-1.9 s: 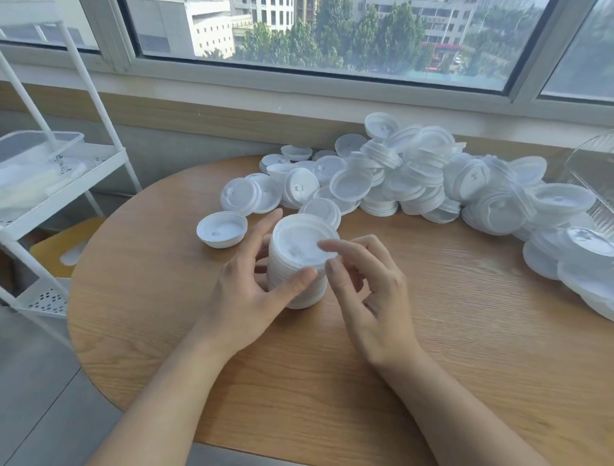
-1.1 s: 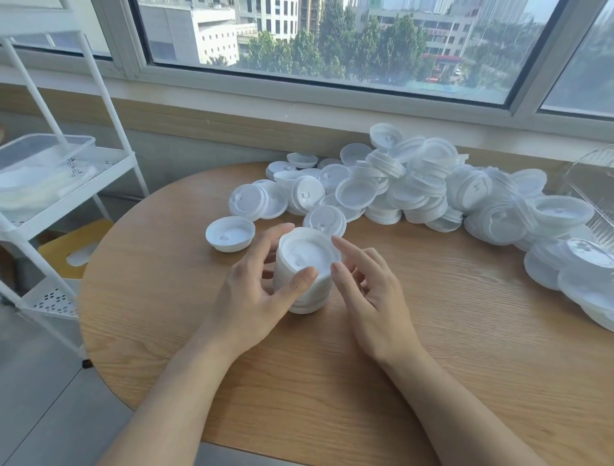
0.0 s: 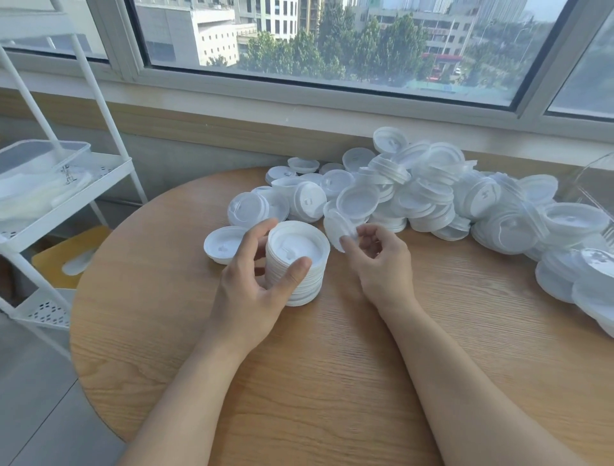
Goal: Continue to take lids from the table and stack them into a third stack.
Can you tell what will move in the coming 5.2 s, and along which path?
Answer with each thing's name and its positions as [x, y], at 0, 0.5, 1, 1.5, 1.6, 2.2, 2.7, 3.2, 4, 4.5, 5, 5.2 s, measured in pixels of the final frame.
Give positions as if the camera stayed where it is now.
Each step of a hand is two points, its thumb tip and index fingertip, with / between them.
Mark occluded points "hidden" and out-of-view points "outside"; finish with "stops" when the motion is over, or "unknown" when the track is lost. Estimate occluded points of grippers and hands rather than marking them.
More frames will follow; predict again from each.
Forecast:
tall stack of white lids: [296, 263] [321, 283] [322, 285] [323, 282] [322, 284] [298, 284] [219, 271] [214, 268] [322, 287] stops
white plastic lid: [298, 245] [323, 262] hidden hidden hidden hidden hidden hidden hidden hidden hidden hidden
white plastic lid: [340, 230] [362, 230] [333, 259] [328, 260] [327, 265] [299, 266] [211, 251] [207, 248] [327, 272] hidden hidden hidden
white plastic lid: [225, 244] [225, 244] [225, 244] [225, 244] [225, 244] [225, 244] [244, 245] [263, 246] [348, 237] [329, 261] stops
left hand: [308, 263]/[281, 220] [329, 284]/[302, 232] [332, 285]/[305, 229] [323, 279]/[305, 231] [324, 283]/[305, 234] [315, 291]/[285, 232] [232, 271]/[205, 224] [228, 268]/[201, 221] [347, 307]/[313, 234] [346, 301]/[315, 237] [323, 276]/[311, 232] [326, 286]/[310, 236]
right hand: [344, 237]/[353, 237] [380, 261]/[375, 259] [360, 274]/[351, 267] [354, 265]/[349, 232] [351, 269]/[343, 238] [332, 272]/[327, 238] [277, 267]/[270, 237] [273, 267]/[267, 265] [371, 267]/[369, 264] [355, 281]/[350, 279] [356, 274]/[352, 237] [353, 276]/[351, 242]

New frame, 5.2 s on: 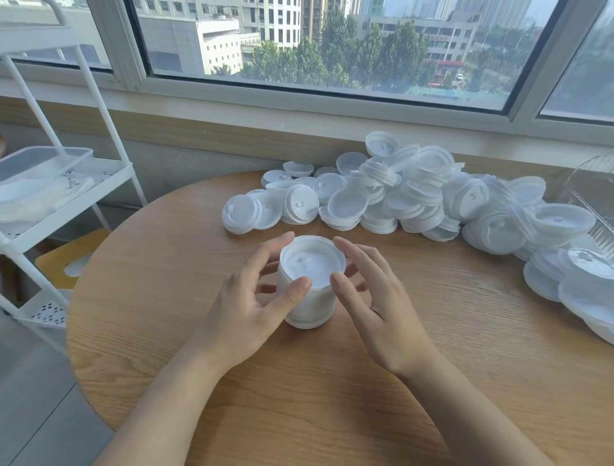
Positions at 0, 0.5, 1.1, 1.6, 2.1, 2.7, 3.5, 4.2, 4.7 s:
tall stack of white lids: [310, 282] [309, 277] [317, 240] [323, 238] [308, 239] [309, 237] [312, 235] [297, 231] [305, 233]
white plastic lid: [313, 260] [312, 257] [320, 218] [328, 214] [306, 218] hidden hidden hidden hidden
white plastic lid: [347, 203] [347, 203] [347, 203] [357, 202] [328, 198] [314, 215] [314, 215] [296, 210] [306, 214]
left hand: [308, 282]/[296, 235] [324, 283]/[298, 227] [333, 237]/[302, 201] [341, 238]/[308, 199] [330, 239]/[296, 200] [328, 236]/[292, 197] [311, 226]/[292, 195] [308, 226]/[277, 194] [316, 231]/[286, 195]
right hand: [335, 273]/[336, 241] [335, 273]/[338, 237] [358, 219]/[363, 197] [368, 224]/[370, 211] [357, 211]/[350, 207] [350, 221]/[344, 203] [348, 219]/[344, 199] [365, 232]/[362, 200] [352, 240]/[349, 221]

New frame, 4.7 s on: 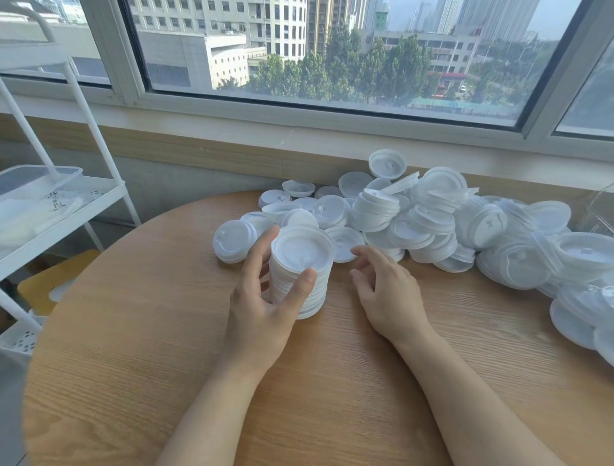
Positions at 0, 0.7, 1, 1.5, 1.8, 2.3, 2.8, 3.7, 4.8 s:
tall stack of white lids: [300, 273] [306, 276] [306, 278] [308, 276] [309, 276] [318, 273] stops
white plastic lid: [344, 243] [333, 226] [313, 247] [313, 249] [313, 251] [321, 249] [325, 249] [316, 261] hidden
white plastic lid: [411, 231] [411, 231] [411, 231] [411, 231] [411, 231] [411, 231] [426, 232] [328, 231] [323, 249]
left hand: [314, 272]/[280, 227] [318, 277]/[284, 227] [317, 277]/[282, 227] [312, 268]/[287, 227] [315, 271]/[291, 230] [320, 273]/[294, 230] [324, 276]/[298, 230] [321, 273]/[295, 229] [311, 266]/[300, 231]
right hand: [355, 272]/[352, 251] [362, 249]/[355, 244] [344, 259]/[337, 252] [349, 256]/[345, 225] [346, 256]/[341, 234] [411, 238]/[406, 225] [400, 248]/[401, 223] [354, 250]/[348, 250] [341, 256]/[342, 225]

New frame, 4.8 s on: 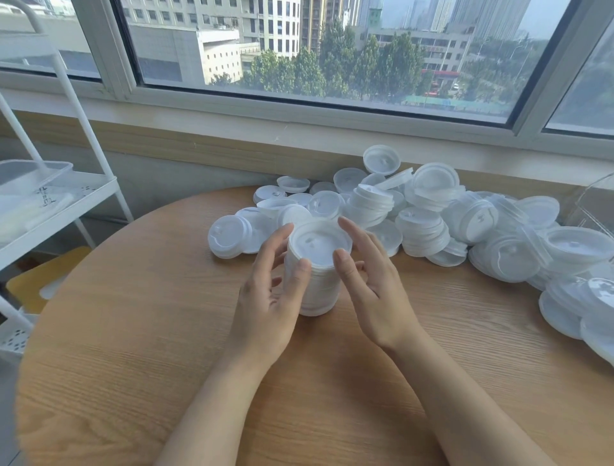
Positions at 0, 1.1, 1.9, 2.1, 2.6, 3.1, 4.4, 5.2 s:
white plastic lid: [385, 235] [381, 233] [318, 236] [321, 243] [321, 244] [317, 245] [319, 238] [319, 240]
left hand: [307, 260]/[296, 225] [324, 272]/[294, 223] [323, 268]/[293, 224] [318, 268]/[293, 221] [313, 260]/[297, 222] [310, 259]/[297, 224] [313, 252]/[299, 220] [313, 254]/[298, 221]
right hand: [337, 250]/[338, 219] [389, 255]/[387, 242] [350, 252]/[341, 244] [354, 251]/[346, 224] [363, 243]/[347, 223] [347, 248]/[337, 230] [370, 219]/[380, 199] [383, 227]/[384, 216]

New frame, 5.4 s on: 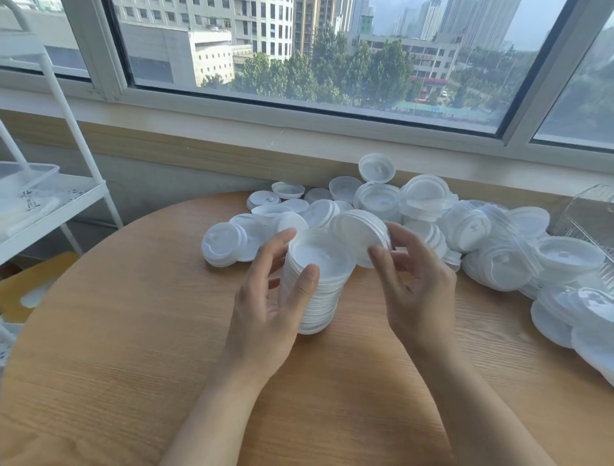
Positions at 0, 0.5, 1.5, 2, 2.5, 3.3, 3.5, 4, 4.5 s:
tall stack of white lids: [317, 282] [318, 281] [318, 283] [315, 281] [313, 278] [312, 275] [316, 277] [326, 285] [331, 293]
small bunch of nested white lids: [361, 237] [397, 228] [326, 251] [321, 253] [317, 249] [316, 246] [320, 248] [333, 258] hidden
few nested white lids: hidden [362, 235] [362, 235] [362, 235] [362, 235] [363, 226] [371, 225] [388, 244] [361, 262]
left hand: [315, 269]/[299, 233] [316, 269]/[302, 233] [311, 265]/[300, 224] [312, 267]/[299, 228] [314, 270]/[291, 227] [314, 268]/[291, 226] [319, 271]/[295, 226] [334, 283]/[308, 232] [342, 286]/[315, 234]
right hand: [377, 240]/[379, 226] [408, 238]/[414, 235] [348, 260]/[348, 226] [336, 270]/[343, 228] [359, 259]/[385, 226] [348, 244]/[389, 201] [362, 251]/[401, 195] [393, 273]/[394, 261] [370, 278]/[359, 272]

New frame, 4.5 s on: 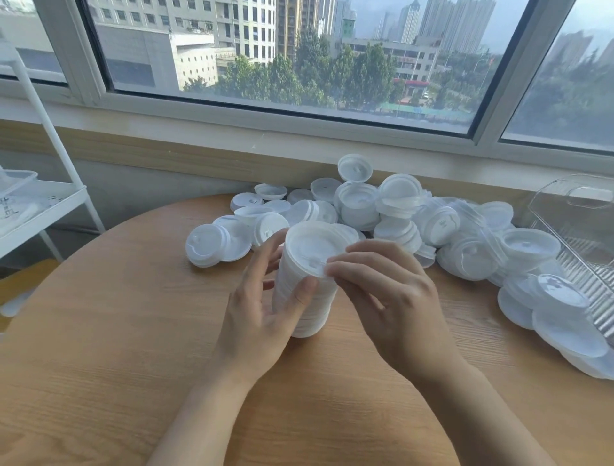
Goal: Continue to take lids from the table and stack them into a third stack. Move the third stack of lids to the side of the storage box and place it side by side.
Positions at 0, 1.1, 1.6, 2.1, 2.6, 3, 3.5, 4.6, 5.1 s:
tall stack of white lids: [307, 285] [316, 279] [341, 295] [472, 354] outside outside outside outside outside
few nested white lids: [318, 249] [327, 248] [356, 269] [540, 346] outside outside outside outside outside
left hand: [316, 278]/[292, 231] [290, 279]/[269, 228] [344, 316]/[310, 239] [485, 403]/[451, 296] outside outside outside outside outside
right hand: [342, 270]/[333, 265] [312, 301]/[338, 240] [335, 317]/[359, 253] [457, 383]/[483, 297] outside outside outside outside outside

